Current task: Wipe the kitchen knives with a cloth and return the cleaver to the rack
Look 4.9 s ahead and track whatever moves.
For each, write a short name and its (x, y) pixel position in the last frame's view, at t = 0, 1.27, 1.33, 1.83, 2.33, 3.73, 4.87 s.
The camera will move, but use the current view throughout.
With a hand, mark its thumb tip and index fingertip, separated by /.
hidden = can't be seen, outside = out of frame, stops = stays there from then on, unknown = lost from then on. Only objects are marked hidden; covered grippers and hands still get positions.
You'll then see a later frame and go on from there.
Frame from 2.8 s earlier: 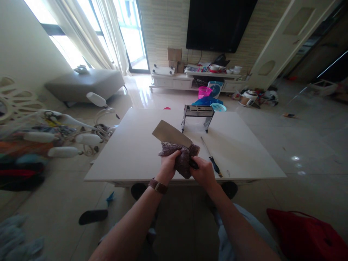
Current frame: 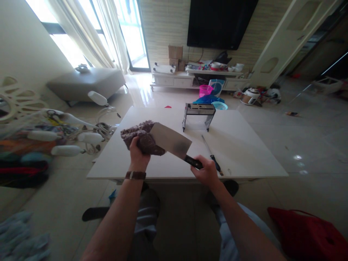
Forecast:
steel cleaver with black handle: (175, 144) (178, 131) (178, 131) (178, 144) (179, 147) (178, 135) (183, 137)
fluffy brown cloth: (142, 139) (177, 148) (176, 147) (158, 141) (141, 137) (174, 149) (166, 146)
left hand: (140, 135)/(142, 133) (178, 144)/(175, 139) (178, 143)/(174, 139) (158, 138)/(154, 135) (142, 134)/(143, 131) (177, 146)/(172, 142) (167, 143)/(166, 140)
right hand: (192, 165)/(193, 164) (192, 156)/(194, 162) (190, 157)/(193, 162) (191, 163)/(194, 167) (199, 159)/(200, 163) (200, 158)/(199, 161) (204, 156)/(204, 160)

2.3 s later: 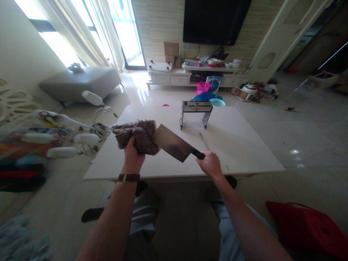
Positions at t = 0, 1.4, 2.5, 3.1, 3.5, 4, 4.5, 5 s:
steel cleaver with black handle: (176, 145) (174, 133) (180, 135) (192, 134) (199, 133) (189, 133) (186, 132) (173, 134)
fluffy brown cloth: (136, 136) (170, 147) (162, 144) (191, 152) (193, 155) (191, 152) (182, 151) (175, 151)
left hand: (137, 133)/(138, 130) (173, 144)/(168, 141) (163, 142)/(162, 138) (193, 150)/(190, 146) (196, 153)/(189, 145) (193, 150)/(190, 146) (186, 152)/(179, 144) (179, 146)/(174, 143)
right hand: (196, 156)/(198, 160) (197, 156)/(196, 159) (201, 153)/(201, 158) (211, 153)/(210, 155) (222, 152)/(218, 155) (211, 153)/(209, 154) (207, 152)/(205, 156) (195, 153)/(194, 157)

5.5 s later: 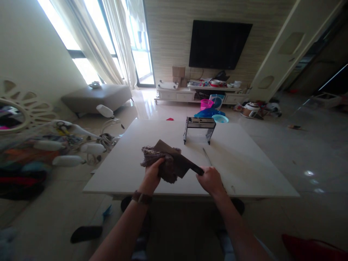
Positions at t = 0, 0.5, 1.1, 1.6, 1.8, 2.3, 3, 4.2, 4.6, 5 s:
steel cleaver with black handle: (179, 160) (182, 161) (184, 149) (183, 153) (185, 159) (186, 155) (183, 149) (189, 148) (181, 149) (184, 148)
fluffy brown cloth: (162, 162) (143, 154) (182, 166) (174, 164) (163, 160) (151, 155) (183, 167) (178, 166) (183, 167) (181, 168)
left hand: (165, 158)/(162, 155) (147, 152)/(146, 150) (188, 166)/(183, 161) (178, 160)/(173, 157) (169, 156)/(165, 153) (154, 151)/(152, 148) (191, 167)/(185, 163) (187, 166)/(182, 160) (189, 167)/(184, 162) (190, 170)/(184, 163)
right hand: (200, 173)/(198, 176) (207, 173)/(206, 176) (203, 170)/(204, 176) (204, 174)/(204, 176) (205, 174)/(204, 177) (206, 172)/(208, 178) (201, 171)/(202, 176) (207, 171)/(208, 176) (199, 172)/(201, 177) (201, 171)/(204, 176)

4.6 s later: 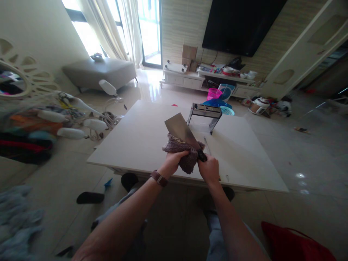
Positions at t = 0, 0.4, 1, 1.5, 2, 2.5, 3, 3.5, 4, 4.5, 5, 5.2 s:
steel cleaver with black handle: (184, 134) (186, 133) (187, 134) (185, 137) (188, 147) (187, 147) (190, 142) (187, 142) (187, 143) (185, 137) (186, 143) (185, 144)
fluffy brown cloth: (183, 151) (182, 151) (182, 151) (176, 147) (164, 141) (157, 139) (160, 138) (165, 141) (155, 135) (173, 144) (162, 139) (157, 136)
left hand: (190, 151)/(185, 146) (190, 154)/(185, 147) (188, 151)/(185, 142) (182, 144)/(177, 141) (169, 138)/(166, 135) (162, 134)/(160, 131) (164, 134)/(163, 131) (170, 137)/(167, 134) (159, 132)/(158, 130) (179, 142)/(175, 139) (166, 135)/(164, 132) (161, 133)/(159, 130)
right hand: (198, 157)/(200, 163) (201, 156)/(202, 162) (205, 159)/(205, 163) (205, 159)/(204, 162) (208, 161)/(206, 163) (208, 162)/(207, 164) (209, 161)/(209, 164) (204, 161)/(205, 164) (206, 161)/(208, 165) (202, 158)/(204, 164) (204, 161)/(205, 165) (204, 161)/(204, 164)

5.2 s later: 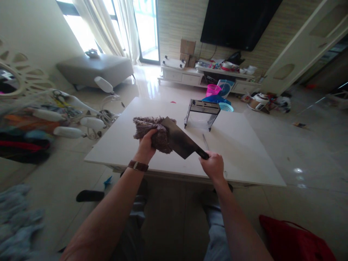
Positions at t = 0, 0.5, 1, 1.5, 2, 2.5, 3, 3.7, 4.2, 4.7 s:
steel cleaver with black handle: (183, 141) (184, 141) (183, 141) (183, 141) (182, 141) (182, 140) (181, 136) (185, 132) stops
fluffy brown cloth: (154, 133) (154, 132) (158, 135) (158, 136) (160, 137) (161, 137) (167, 140) (180, 151) (180, 150) (173, 146)
left hand: (158, 129)/(155, 126) (157, 129)/(156, 126) (163, 132)/(160, 130) (163, 131)/(160, 129) (164, 132)/(163, 130) (166, 133)/(164, 131) (172, 136)/(169, 134) (188, 150)/(183, 142) (189, 149)/(181, 142) (181, 144)/(177, 140)

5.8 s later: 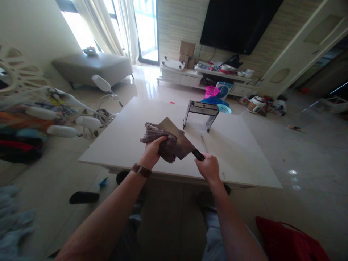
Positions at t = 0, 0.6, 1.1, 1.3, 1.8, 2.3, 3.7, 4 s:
steel cleaver with black handle: (180, 140) (180, 144) (180, 140) (180, 140) (180, 140) (179, 142) (178, 132) (176, 139)
fluffy brown cloth: (160, 141) (149, 135) (155, 138) (157, 138) (156, 138) (150, 136) (171, 149) (157, 141)
left hand: (167, 137)/(164, 134) (153, 130)/(152, 127) (160, 133)/(159, 130) (162, 133)/(160, 131) (162, 133)/(159, 131) (156, 131)/(153, 128) (179, 146)/(175, 142) (164, 136)/(161, 134)
right hand: (198, 159)/(198, 162) (199, 161)/(199, 163) (197, 159)/(199, 164) (197, 159)/(198, 164) (198, 159)/(198, 162) (197, 160)/(198, 163) (191, 156)/(193, 161) (193, 159)/(194, 162)

